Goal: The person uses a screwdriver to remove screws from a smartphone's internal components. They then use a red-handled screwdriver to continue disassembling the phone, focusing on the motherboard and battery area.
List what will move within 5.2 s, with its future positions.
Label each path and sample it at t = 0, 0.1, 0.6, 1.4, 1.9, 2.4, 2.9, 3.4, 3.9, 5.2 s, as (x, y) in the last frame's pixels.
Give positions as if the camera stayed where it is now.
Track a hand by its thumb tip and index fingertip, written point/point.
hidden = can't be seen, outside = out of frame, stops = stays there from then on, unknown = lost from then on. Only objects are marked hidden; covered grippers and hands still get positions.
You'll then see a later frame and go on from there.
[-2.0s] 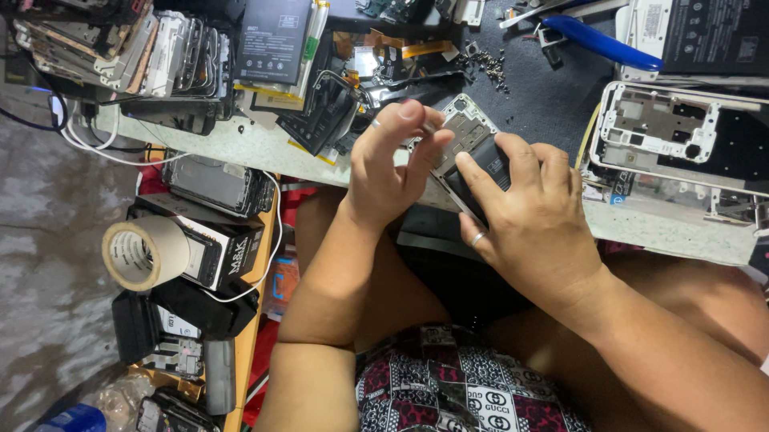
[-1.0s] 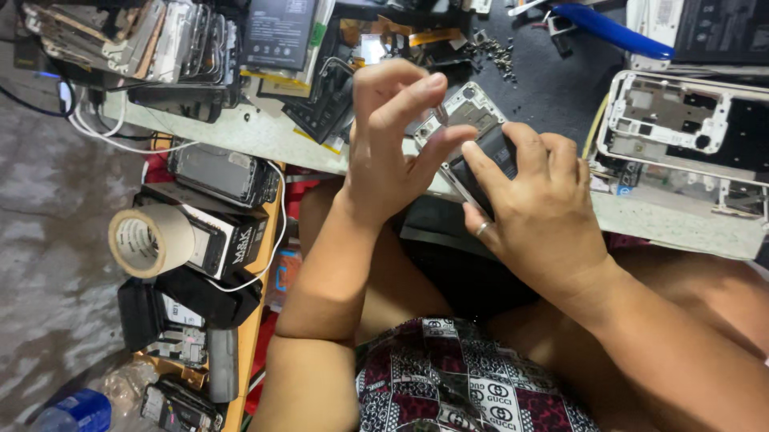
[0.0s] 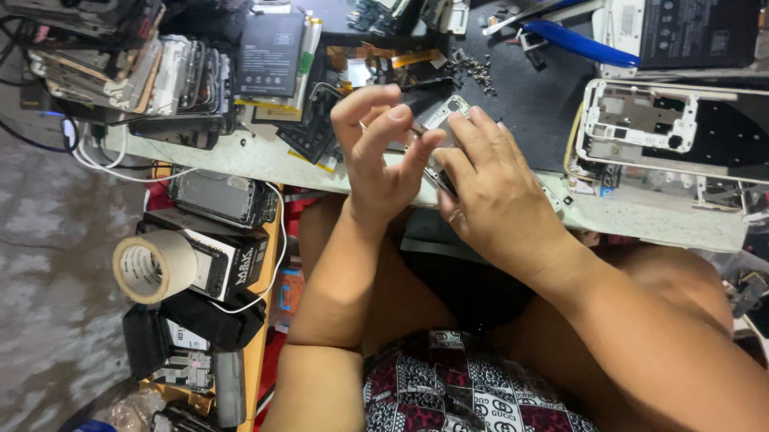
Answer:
red-capped precision screwdriver: (412, 127) (416, 125) (414, 125) (397, 117) (398, 114) (394, 110) (396, 120) (391, 117) (391, 116) (368, 115)
left hand: (433, 130)/(399, 107) (431, 132)/(404, 113) (431, 130)/(405, 113) (425, 129)/(370, 94) (424, 123)/(365, 92) (421, 118)/(359, 85) (423, 126)/(372, 103) (419, 123)/(358, 98) (420, 122)/(360, 95) (397, 121)/(326, 99)
right hand: (440, 192)/(442, 147) (440, 190)/(442, 147) (441, 165)/(444, 129) (438, 157)/(445, 134) stops

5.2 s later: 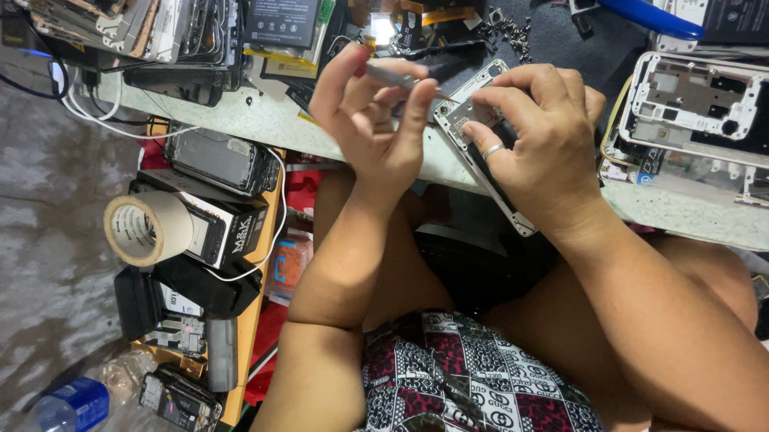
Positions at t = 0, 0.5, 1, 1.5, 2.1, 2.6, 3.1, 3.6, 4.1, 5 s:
opened white smartphone: (512, 148) (518, 147) (519, 145) (527, 143) stops
red-capped precision screwdriver: (399, 79) (425, 96) (437, 90) (437, 62) (435, 65) (438, 73) stops
left hand: (430, 89)/(353, 55) (445, 95)/(413, 73) (447, 95)/(430, 70) (460, 75)/(426, 29) (457, 78)/(420, 35) (461, 82)/(428, 45) (461, 81)/(433, 47) (469, 83)/(435, 42) (468, 79)/(438, 43) (464, 78)/(432, 41)
right hand: (474, 132)/(482, 108) (480, 127)/(471, 105) (482, 126)/(474, 104) (486, 120)/(484, 94) stops

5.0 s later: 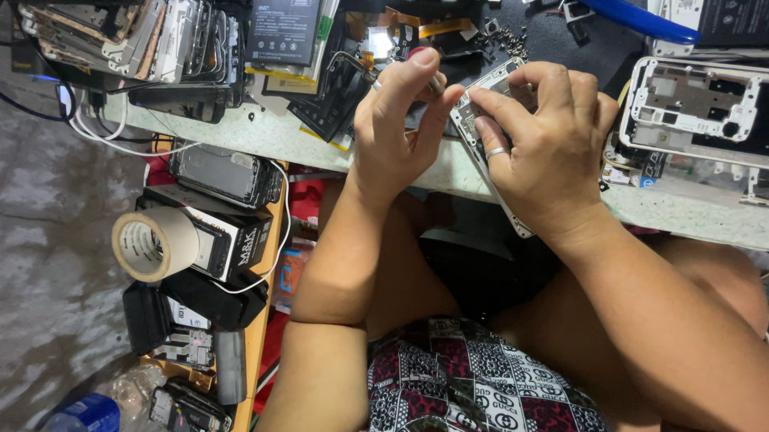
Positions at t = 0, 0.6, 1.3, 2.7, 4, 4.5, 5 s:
red-capped precision screwdriver: (434, 82) (440, 82) (435, 77) (433, 82) (437, 80) (416, 78) (409, 79)
left hand: (457, 87)/(424, 54) (460, 90)/(431, 57) (454, 83)/(424, 50) (459, 94)/(425, 51) (452, 91)/(425, 52) (442, 92)/(385, 49) (437, 93)/(372, 53)

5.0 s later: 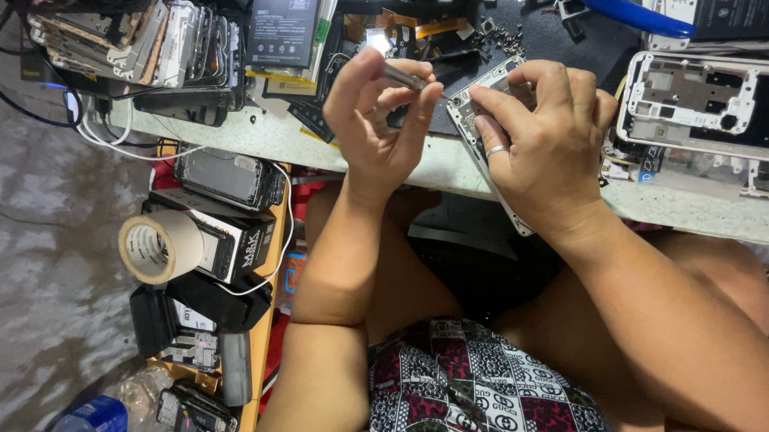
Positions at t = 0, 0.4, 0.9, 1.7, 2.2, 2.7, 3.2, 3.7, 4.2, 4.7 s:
red-capped precision screwdriver: (405, 78) (410, 85) (401, 89) (447, 90) (444, 76) (443, 90) (442, 86) (442, 86) stops
left hand: (434, 91)/(367, 53) (437, 102)/(362, 58) (433, 100)/(368, 62) (458, 100)/(439, 70) (455, 88)/(435, 52) (461, 90)/(433, 53) (458, 94)/(424, 66) (457, 92)/(423, 59) (454, 93)/(417, 51) (453, 94)/(414, 54)
right hand: (481, 125)/(480, 104) (473, 116)/(481, 112) (483, 112)/(484, 76) (469, 139)/(477, 110) (467, 135)/(479, 106) stops

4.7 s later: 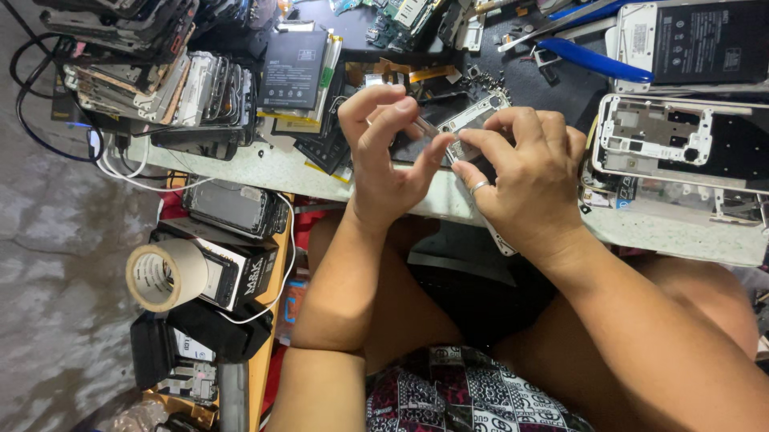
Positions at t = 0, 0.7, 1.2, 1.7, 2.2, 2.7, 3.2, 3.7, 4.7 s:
red-capped precision screwdriver: (425, 126) (419, 125) (403, 126) (382, 124) (416, 126) (407, 137) (419, 130) (421, 142) (434, 142)
left hand: (441, 134)/(405, 103) (437, 130)/(396, 103) (433, 132)/(373, 110) (421, 133)/(349, 107) (439, 137)/(397, 111) (434, 142)/(388, 123) (439, 141)/(406, 115) (445, 154)/(410, 126) (457, 155)/(435, 131)
right hand: (456, 170)/(465, 139) (456, 171)/(467, 140) (456, 172)/(465, 141) (469, 148)/(474, 149) (457, 198)/(465, 142) (461, 191)/(465, 141) (461, 192)/(465, 143) (459, 187)/(466, 140) (470, 204)/(473, 158)

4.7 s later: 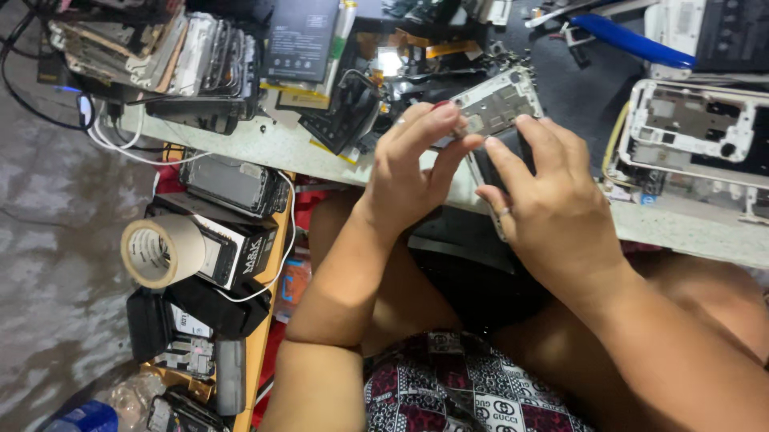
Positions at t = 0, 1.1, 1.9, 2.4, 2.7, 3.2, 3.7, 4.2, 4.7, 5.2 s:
red-capped precision screwdriver: (454, 124) (480, 133) (463, 131) (460, 126) (459, 126) (418, 115) (426, 124) (445, 163) (439, 185) hidden
left hand: (477, 139)/(458, 112) (489, 137)/(487, 109) (475, 136)/(461, 103) (471, 140)/(446, 103) (467, 139)/(440, 101) (447, 130)/(383, 89) (451, 138)/(399, 102) (465, 157)/(433, 166) (466, 164)/(425, 196) (480, 196)/(469, 230)

